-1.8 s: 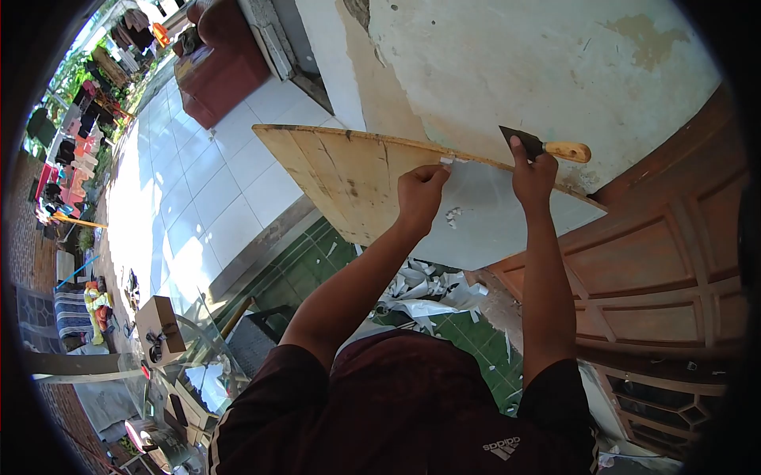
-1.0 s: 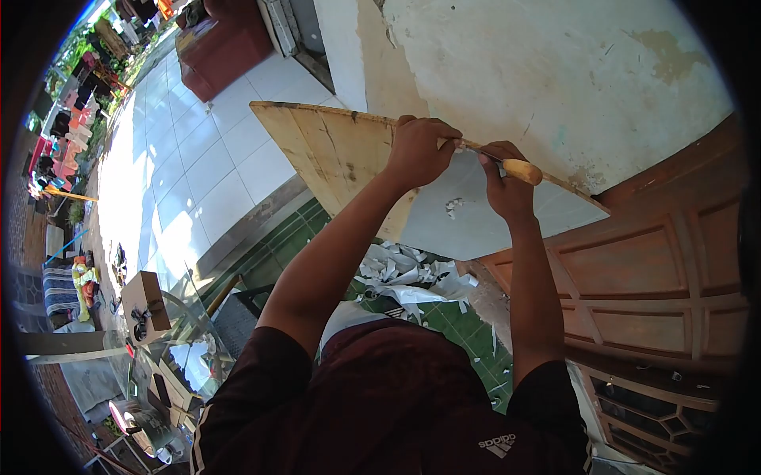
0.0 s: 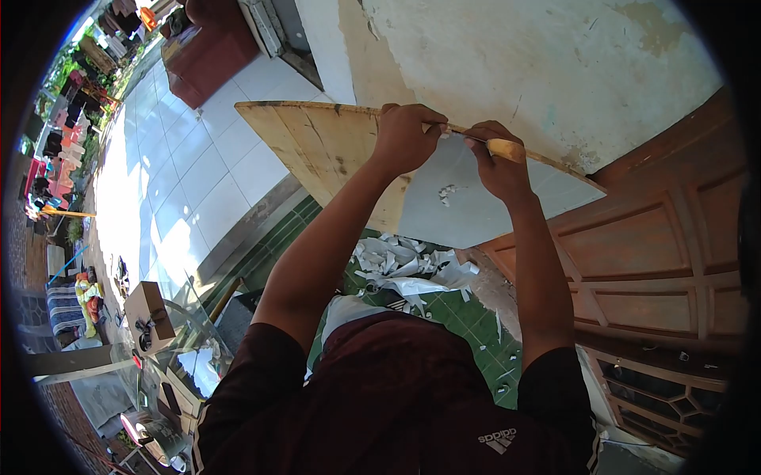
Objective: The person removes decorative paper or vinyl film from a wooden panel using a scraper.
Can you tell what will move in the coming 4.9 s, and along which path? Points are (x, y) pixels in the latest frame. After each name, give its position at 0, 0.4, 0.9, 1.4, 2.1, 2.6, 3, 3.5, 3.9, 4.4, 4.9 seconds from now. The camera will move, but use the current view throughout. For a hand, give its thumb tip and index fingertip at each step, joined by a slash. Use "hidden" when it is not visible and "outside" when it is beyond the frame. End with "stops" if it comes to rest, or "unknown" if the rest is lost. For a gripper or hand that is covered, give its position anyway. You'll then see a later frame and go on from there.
scraper with wooden handle: (487, 144) (489, 143) (488, 149) (482, 150) (544, 119) (542, 119) (541, 120) (541, 117) (535, 120) (523, 120) (506, 111)
left hand: (441, 128)/(441, 124) (441, 128)/(441, 124) (441, 127)/(442, 123) (441, 126)/(441, 122) (460, 137)/(459, 142) (458, 142)/(458, 147) (446, 139)/(443, 146) (443, 147)/(443, 153) (457, 138)/(447, 152) (451, 134)/(447, 147) (445, 148)/(439, 160)
right hand: (469, 142)/(468, 137) (469, 138)/(469, 133) (468, 140)/(467, 133) (467, 141)/(466, 134) (511, 114)/(508, 118) (509, 112)/(509, 115) (508, 112)/(509, 118) (509, 111)/(510, 116) (505, 114)/(508, 117) (502, 109)/(505, 108) (503, 116)/(502, 99)

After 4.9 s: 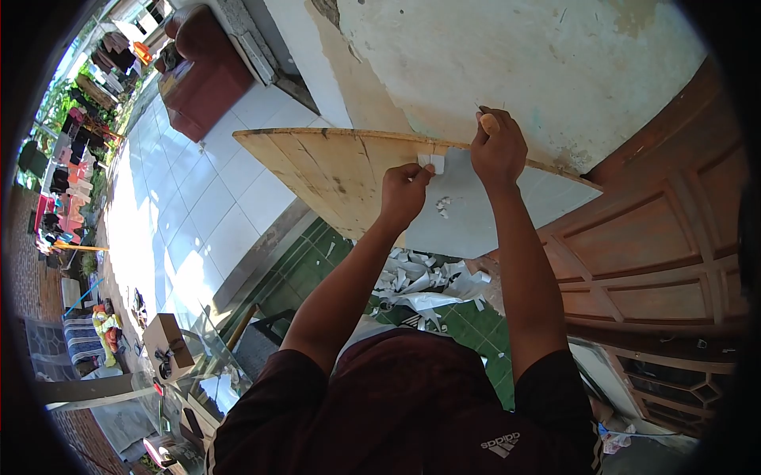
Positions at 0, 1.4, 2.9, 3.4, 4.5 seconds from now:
scraper with wooden handle: (487, 121) (484, 117) (488, 102) (491, 99) (490, 93)
strip of white film: (432, 164) (416, 206) (408, 244) (401, 266) (380, 339)
left hand: (431, 168)/(428, 179) (414, 232)/(410, 241) (404, 296)/(400, 301) (395, 326)/(393, 331) (360, 376)/(354, 374)
right hand: (485, 127)/(482, 109) (484, 117)/(480, 103) (482, 106)/(486, 110) stops

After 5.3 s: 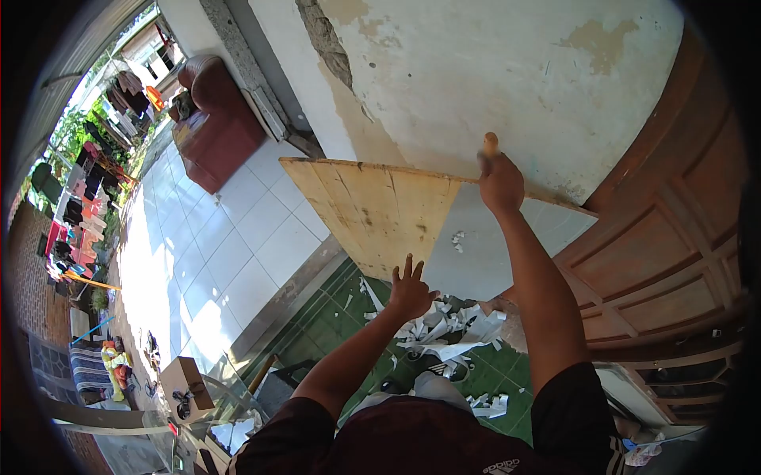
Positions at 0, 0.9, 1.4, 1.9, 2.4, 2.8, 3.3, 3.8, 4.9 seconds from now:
scraper with wooden handle: (489, 152) (499, 167) (501, 167) (498, 166) (513, 154) (524, 150) (514, 151) stops
strip of white film: hidden hidden hidden hidden (460, 198) (465, 192) (460, 214) (453, 238) (422, 303)
left hand: (430, 293)/(427, 276) (448, 206)/(452, 191) (460, 193)/(464, 187) (460, 191)/(463, 188) (460, 206)/(448, 201) (463, 193)/(466, 195) (460, 226)/(459, 228) (452, 263)/(449, 263) (409, 361)/(404, 362)
right hand: (484, 159)/(488, 162) (480, 179)/(481, 175) (483, 183)/(484, 181) (482, 182)/(482, 180) (488, 172)/(487, 171) (507, 157)/(509, 156) (502, 160)/(505, 155) stops

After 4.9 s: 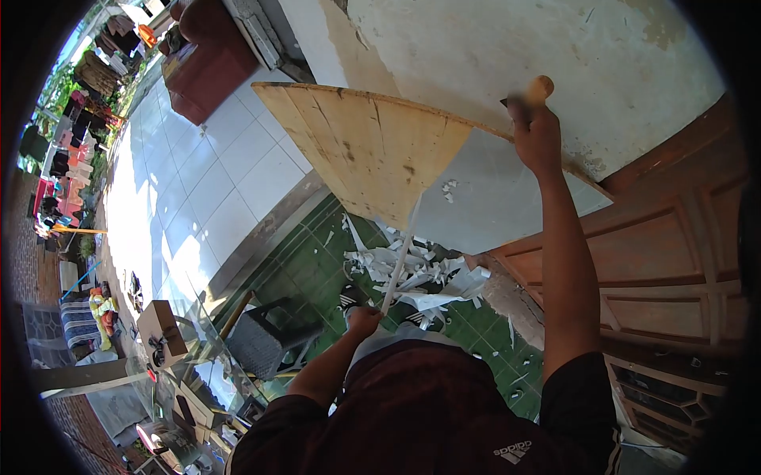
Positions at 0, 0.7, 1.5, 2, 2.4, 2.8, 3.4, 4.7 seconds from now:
scraper with wooden handle: (528, 99) (529, 105) (522, 137) (517, 129) (518, 132) (517, 139) (504, 139) (550, 116)
left hand: (382, 315)/(377, 314) (400, 267)/(408, 257) (461, 186)/(454, 176) (470, 141)/(473, 138) (470, 139)/(474, 137) (470, 140)/(472, 134) (469, 143)/(472, 136) (474, 160)/(468, 156)
right hand: (513, 107)/(516, 104) (514, 108)/(516, 104) (502, 133)/(502, 130) (497, 136)/(500, 135) (497, 139)/(499, 136) (496, 142)/(497, 137) (493, 143)/(491, 139) (526, 124)/(522, 125)

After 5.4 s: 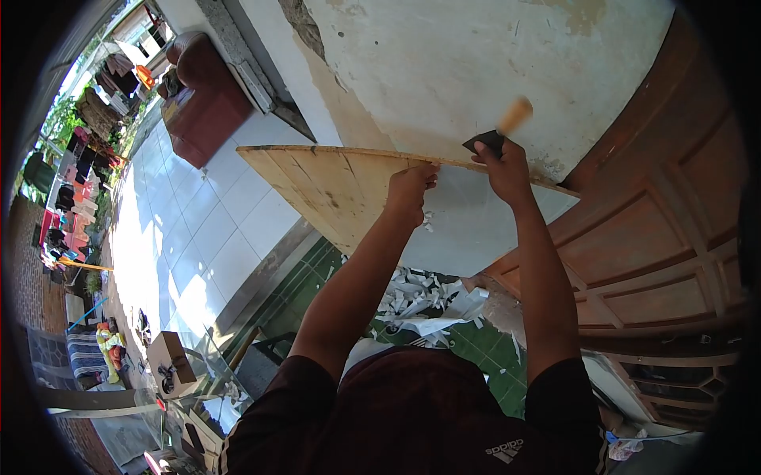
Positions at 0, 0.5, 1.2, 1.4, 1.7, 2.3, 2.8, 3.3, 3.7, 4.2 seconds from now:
left hand: (438, 166)/(433, 169) (433, 168)/(432, 171) (434, 166)/(431, 169) (440, 181)/(437, 184) (441, 165)/(442, 171) (436, 176)/(437, 173) (445, 163)/(447, 172) (443, 171)/(442, 173) (457, 176)/(455, 189) (458, 171)/(458, 178)
right hand: (478, 143)/(475, 145) (478, 142)/(476, 144) (478, 143)/(477, 144) (479, 142)/(476, 144) (478, 143)/(476, 145) (491, 141)/(493, 139) stops

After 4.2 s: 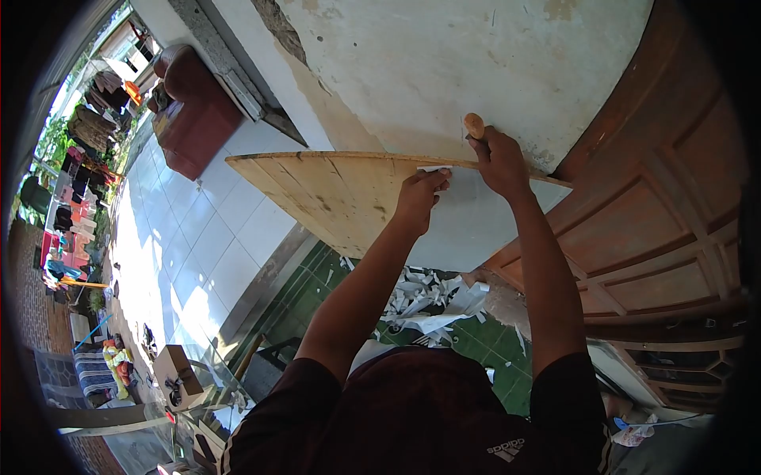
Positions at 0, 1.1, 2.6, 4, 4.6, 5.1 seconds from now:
scraper with wooden handle: (474, 132) (477, 128) (500, 166) (506, 132) (488, 124) (482, 125)
piece of white film: (434, 170) (429, 173) (439, 178) stops
left hand: (445, 170)/(446, 176) (447, 182)/(442, 192) (440, 187)/(446, 181) (426, 172)/(428, 186) (433, 194)/(431, 207) (445, 177)/(448, 193)
right hand: (474, 140)/(478, 138) (476, 138)/(478, 135) (475, 171)/(477, 165) (481, 137)/(484, 135) stops

